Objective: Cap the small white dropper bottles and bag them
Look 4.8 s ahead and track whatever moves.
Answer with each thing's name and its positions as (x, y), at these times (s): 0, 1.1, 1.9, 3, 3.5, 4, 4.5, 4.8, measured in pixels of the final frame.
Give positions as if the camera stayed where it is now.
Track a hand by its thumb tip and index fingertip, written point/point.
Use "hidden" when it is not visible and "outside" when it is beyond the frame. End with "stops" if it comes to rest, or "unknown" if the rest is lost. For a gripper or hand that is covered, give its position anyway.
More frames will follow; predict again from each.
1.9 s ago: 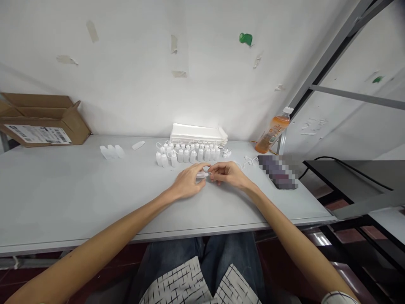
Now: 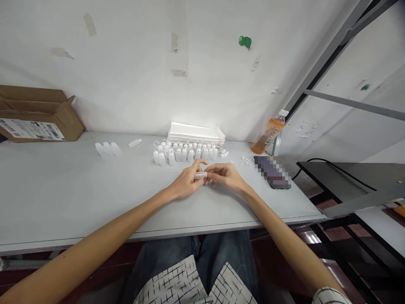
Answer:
thin white cap tether: hidden hidden (218, 169) (221, 172) (221, 175) (219, 183) hidden hidden
left hand: (203, 178)/(208, 166) (206, 173)/(209, 173) (206, 178)/(217, 172) (206, 177)/(213, 171) (206, 175)/(216, 169) (207, 176)/(211, 172) (205, 177)/(213, 173) (202, 178)/(216, 176)
right hand: (207, 176)/(203, 175) (210, 174)/(209, 171) (214, 172)/(215, 172) (213, 175)/(211, 172) (214, 173)/(212, 169) (214, 174)/(212, 170) (214, 176)/(209, 175) (213, 176)/(209, 176)

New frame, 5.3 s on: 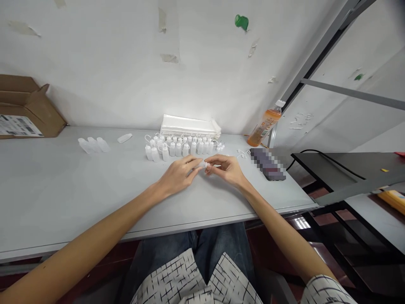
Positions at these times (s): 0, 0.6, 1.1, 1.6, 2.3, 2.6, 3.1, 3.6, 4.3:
thin white cap tether: hidden hidden hidden (216, 168) (216, 175) (217, 176) (215, 179) (213, 178) hidden
left hand: (200, 168)/(205, 162) (198, 171)/(212, 170) (204, 169)/(206, 164) (200, 171)/(207, 167) (198, 172)/(208, 170) (201, 173)/(211, 170) (198, 174)/(209, 171) (204, 170)/(208, 162) (203, 170)/(208, 165)

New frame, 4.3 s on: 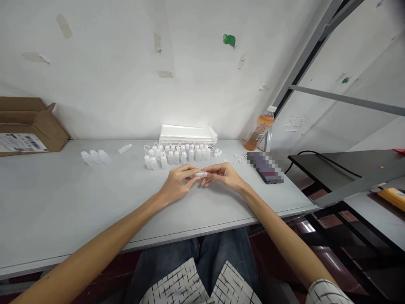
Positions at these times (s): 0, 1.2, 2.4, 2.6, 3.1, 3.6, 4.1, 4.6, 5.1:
left hand: (200, 177)/(205, 171) (201, 178)/(205, 175) (201, 180)/(206, 179) (201, 180)/(206, 179) (202, 180)/(207, 180) (203, 177)/(206, 175) (203, 178)/(206, 183) (204, 182)/(205, 187) (204, 178)/(206, 182)
right hand: (207, 176)/(198, 173) (208, 179)/(198, 177) (207, 184)/(197, 180) (208, 185)/(199, 180) (207, 186)/(199, 180) (209, 180)/(199, 177) (209, 186)/(202, 186) (208, 188)/(201, 186) (207, 182)/(201, 180)

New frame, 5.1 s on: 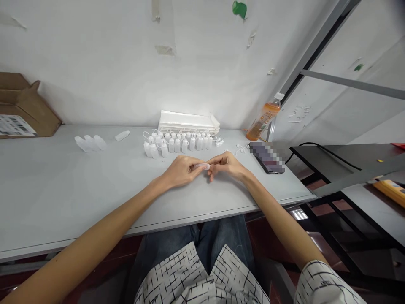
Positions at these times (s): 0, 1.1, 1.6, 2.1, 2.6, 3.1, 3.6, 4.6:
small white dropper bottle: (203, 166) (194, 161) (188, 163) (189, 163) (191, 161) (192, 159) (192, 160) (194, 163)
thin white cap tether: hidden (209, 159) (204, 167) hidden hidden hidden hidden hidden
small white nozzle cap: hidden hidden (219, 143) (214, 149) (215, 151) (205, 157) (199, 160) (199, 163)
left hand: (206, 167)/(207, 171) (198, 165)/(201, 160) (203, 164)/(190, 169) (201, 168)/(194, 169) (200, 166)/(197, 163) (194, 165)/(197, 155) (192, 165)/(197, 156) (190, 166)/(199, 160)
right hand: (209, 171)/(202, 169) (220, 141)/(216, 142) (219, 143)/(216, 143) (212, 152)/(211, 153) (210, 153)/(210, 156) (206, 160)/(203, 158) (200, 162)/(198, 161) (198, 157)/(202, 170)

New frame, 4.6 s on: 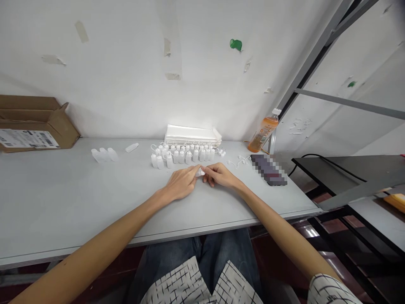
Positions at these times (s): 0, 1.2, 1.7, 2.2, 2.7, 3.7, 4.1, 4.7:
small white nozzle cap: (202, 173) (203, 171) (202, 170) hidden hidden (200, 164) stops
left hand: (194, 177)/(202, 170) (200, 176)/(201, 170) (200, 175)/(200, 169) (200, 175)/(200, 170) (201, 177)/(201, 171) (199, 169)/(198, 166) (201, 169)/(201, 168) (202, 167)/(205, 170)
right hand: (202, 168)/(205, 180) (202, 169)/(210, 180) (202, 171)/(203, 176) (202, 168)/(210, 179) (203, 170)/(208, 177) (211, 160)/(206, 160) (209, 162)/(205, 164) (208, 163)/(204, 166)

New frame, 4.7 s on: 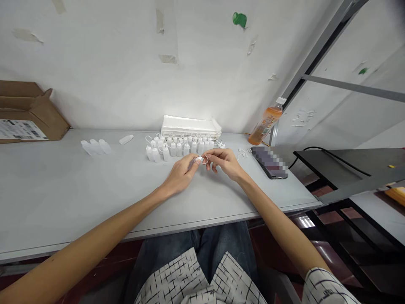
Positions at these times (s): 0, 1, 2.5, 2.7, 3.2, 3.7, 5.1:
small white dropper bottle: (195, 161) (196, 166) (173, 156) stops
small white dropper bottle: (105, 146) (105, 146) (105, 146) (102, 148) (105, 143) (104, 122) (200, 168)
small white nozzle cap: (200, 160) (199, 164) (172, 150) stops
left hand: (200, 160)/(204, 163) (199, 164)/(200, 171) (113, 141)/(109, 141) (106, 141)/(109, 142) (109, 140)/(108, 141) (110, 114)/(114, 115) (203, 172)/(204, 161)
right hand: (206, 156)/(202, 159) (203, 163)/(201, 170) (177, 149)/(174, 152) (177, 148)/(174, 151) (179, 141)/(177, 142) (234, 143)/(234, 146) (206, 164)/(205, 165)

